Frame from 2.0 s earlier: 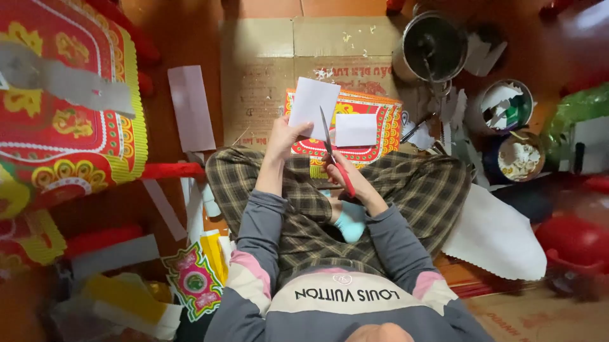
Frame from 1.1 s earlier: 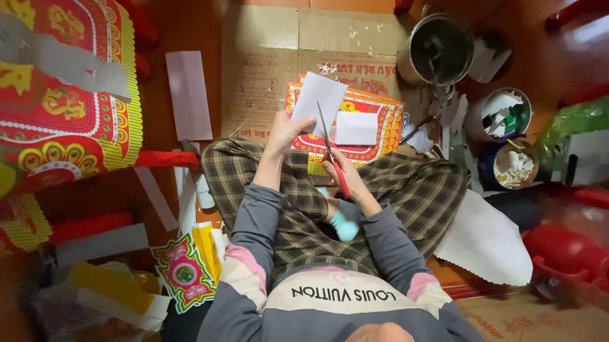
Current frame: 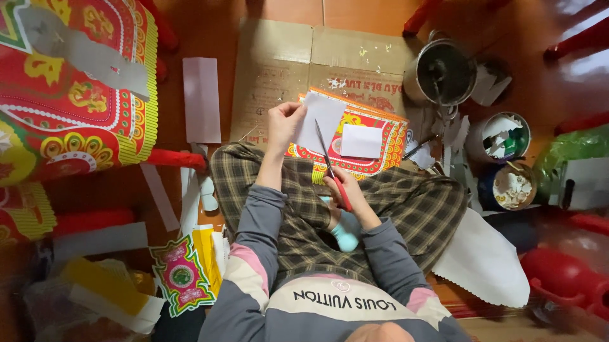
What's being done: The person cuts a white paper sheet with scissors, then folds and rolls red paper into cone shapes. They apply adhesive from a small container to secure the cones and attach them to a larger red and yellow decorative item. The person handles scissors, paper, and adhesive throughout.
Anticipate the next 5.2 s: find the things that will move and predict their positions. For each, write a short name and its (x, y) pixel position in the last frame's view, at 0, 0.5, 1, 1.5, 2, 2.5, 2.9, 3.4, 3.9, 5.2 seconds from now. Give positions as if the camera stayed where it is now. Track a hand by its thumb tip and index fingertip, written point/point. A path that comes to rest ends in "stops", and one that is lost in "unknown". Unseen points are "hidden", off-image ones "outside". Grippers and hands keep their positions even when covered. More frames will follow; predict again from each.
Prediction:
red-handled scissors: (329, 166) (330, 167) (328, 168) (330, 166) (333, 173) (334, 177) (331, 166) (333, 145) (401, 114) (402, 125)
folded white-and-red paper: (321, 121) (323, 130) (320, 133) (321, 145) (324, 149) (323, 151) (320, 152) (304, 137) (320, 144) (345, 149)
white paper triangle: hidden hidden hidden hidden (341, 133) (335, 128) (332, 126) (332, 123) (332, 123) hidden
left hand: (306, 107)/(304, 105) (314, 115)/(313, 113) (313, 114)/(313, 115) (322, 127)/(320, 129) (326, 125)/(323, 127) (326, 124)/(324, 124) (324, 123)/(323, 123) (300, 112)/(299, 110) (315, 115)/(316, 116) (347, 161)/(346, 156)
right hand: (323, 180)/(323, 178) (322, 171)/(320, 178) (318, 175)/(322, 180) (321, 173)/(318, 173) (324, 169)/(322, 169) (318, 166)/(318, 160) (321, 165)/(321, 167) (328, 158)/(331, 152) (401, 129)/(407, 125) (368, 162)/(364, 150)

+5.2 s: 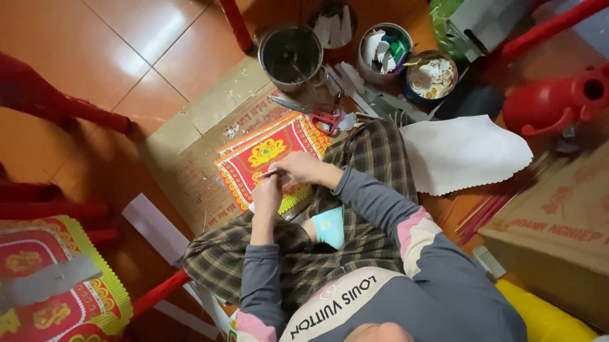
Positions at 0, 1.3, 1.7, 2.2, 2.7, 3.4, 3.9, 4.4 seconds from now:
folded white-and-red paper: (270, 177) (286, 208) (271, 198) (273, 196) (273, 189) (270, 185) (274, 193) (279, 202)
left hand: (279, 183)/(277, 180) (276, 184)/(281, 184) (266, 175)/(267, 172) (265, 176)/(267, 172) (266, 177)/(266, 174) (265, 175)/(263, 171) (256, 180)/(259, 177) (278, 181)/(278, 180)
right hand: (286, 175)/(275, 170) (447, 74)/(464, 54) (279, 187)/(274, 185) (275, 193)/(272, 178) (275, 186)/(274, 178) (274, 190)/(274, 189) (278, 186)/(276, 180) (277, 187)/(270, 177)

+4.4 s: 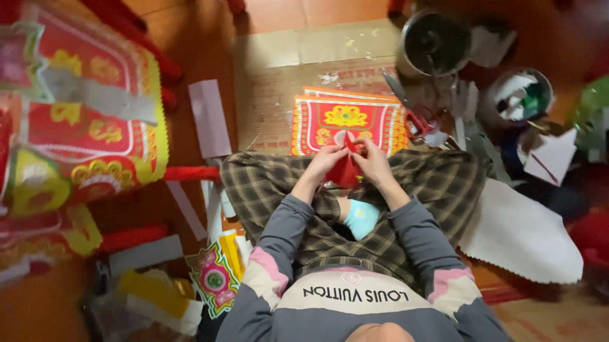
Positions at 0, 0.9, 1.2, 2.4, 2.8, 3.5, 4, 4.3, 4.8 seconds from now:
folded white-and-red paper: (343, 169) (357, 146) (350, 146) (340, 172) (346, 163) (355, 151) (353, 151) (351, 145) (346, 142)
red-and-white folded paper triangles: hidden (398, 142) (547, 149) stops
left hand: (355, 151)/(353, 150) (351, 138)/(355, 135) (346, 140)/(334, 119) (343, 156)/(345, 154) (343, 153)/(345, 151) (344, 143)/(347, 128) (344, 139)/(346, 132) (340, 132)/(345, 125) (341, 143)/(345, 134)
right hand: (351, 156)/(352, 143) (420, 147)/(421, 141) (569, 166)/(575, 165) (348, 144)/(348, 146) (356, 140)/(358, 141) (372, 133)/(372, 135) (371, 133)/(372, 135) (369, 132)/(370, 132) (361, 145)/(360, 138)

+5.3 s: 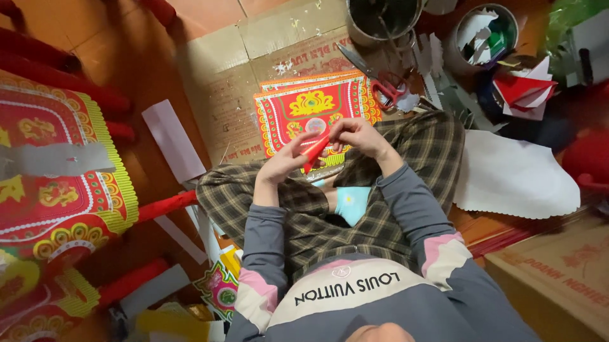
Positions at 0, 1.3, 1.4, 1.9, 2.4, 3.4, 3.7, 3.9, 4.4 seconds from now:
folded white-and-red paper: (315, 149) (325, 143) (322, 145) (326, 144) (326, 155) (319, 158) (331, 144) (341, 125) (333, 138)
left hand: (315, 157)/(321, 131) (322, 140)/(325, 150) (323, 139)/(326, 150) (326, 141)/(330, 153) (330, 143)/(334, 156) (318, 141)/(318, 141) (323, 153)/(324, 151) stops
right hand: (336, 137)/(328, 135) (322, 125)/(323, 127) (322, 125)/(323, 127) (328, 123)/(329, 125) (332, 125)/(333, 125) (316, 134)/(322, 139) (335, 119)/(338, 124) (356, 106)/(356, 112) (344, 113)/(346, 119)

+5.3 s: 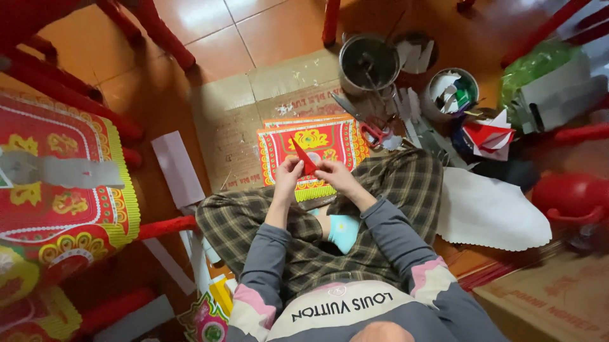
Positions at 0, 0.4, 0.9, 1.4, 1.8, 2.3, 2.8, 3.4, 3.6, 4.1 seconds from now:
folded white-and-red paper: (304, 160) (308, 159) (311, 165) (302, 156) (319, 162) (318, 157) (314, 167) (310, 164) (307, 167) (322, 151)
left hand: (306, 161)/(305, 158) (308, 156)/(306, 152) (311, 158)/(309, 154) (298, 167)/(300, 160) (317, 164)/(322, 161) (311, 162)/(310, 159) (308, 165)/(308, 161) (310, 166)/(310, 153) (312, 169)/(312, 151) (316, 170)/(315, 165)
right hand: (314, 173)/(313, 167) (314, 175)/(313, 158) (318, 164)/(318, 157) (342, 150)/(342, 133) (320, 163)/(320, 153) (331, 154)/(331, 150) (320, 163)/(319, 158) (310, 170)/(312, 167) (307, 177)/(307, 173) (321, 162)/(327, 146)

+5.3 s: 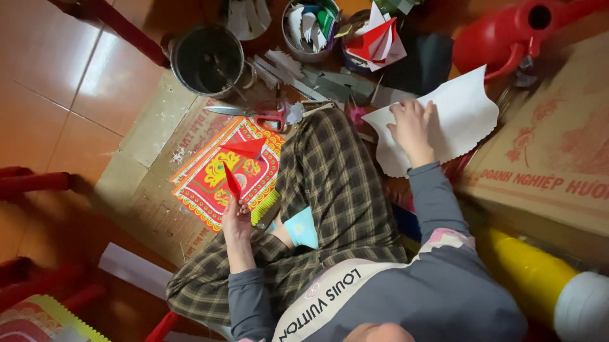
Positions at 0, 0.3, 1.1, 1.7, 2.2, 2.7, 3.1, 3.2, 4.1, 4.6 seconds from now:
folded white-and-red paper: (232, 182) (232, 183) (229, 182) (222, 185) (222, 186) (219, 188) (227, 183) (225, 185) (220, 201) (231, 194)
large white scalloped paper sheet: (440, 122) (440, 122) (429, 171) (417, 153) (439, 156) (442, 150) stops
small stapler: hidden hidden hidden hidden hidden hidden (287, 98) (261, 133) (225, 212) (240, 200)
left hand: (232, 195)/(234, 198) (231, 195)/(234, 199) (229, 195)/(230, 199) (222, 199)/(226, 203) (222, 201)/(225, 200) (219, 200)/(222, 203) (227, 196)/(231, 199) (226, 198)/(229, 201) (219, 210)/(220, 208) (222, 212)/(220, 205)
right hand: (389, 128)/(392, 110) (392, 125)/(391, 110) (430, 144)/(435, 148) (400, 122)/(404, 122) (401, 135)/(413, 134) (287, 110)/(295, 105) (292, 85)/(286, 79) (266, 127)/(253, 117) (216, 221)/(220, 209) (233, 208)/(237, 202)

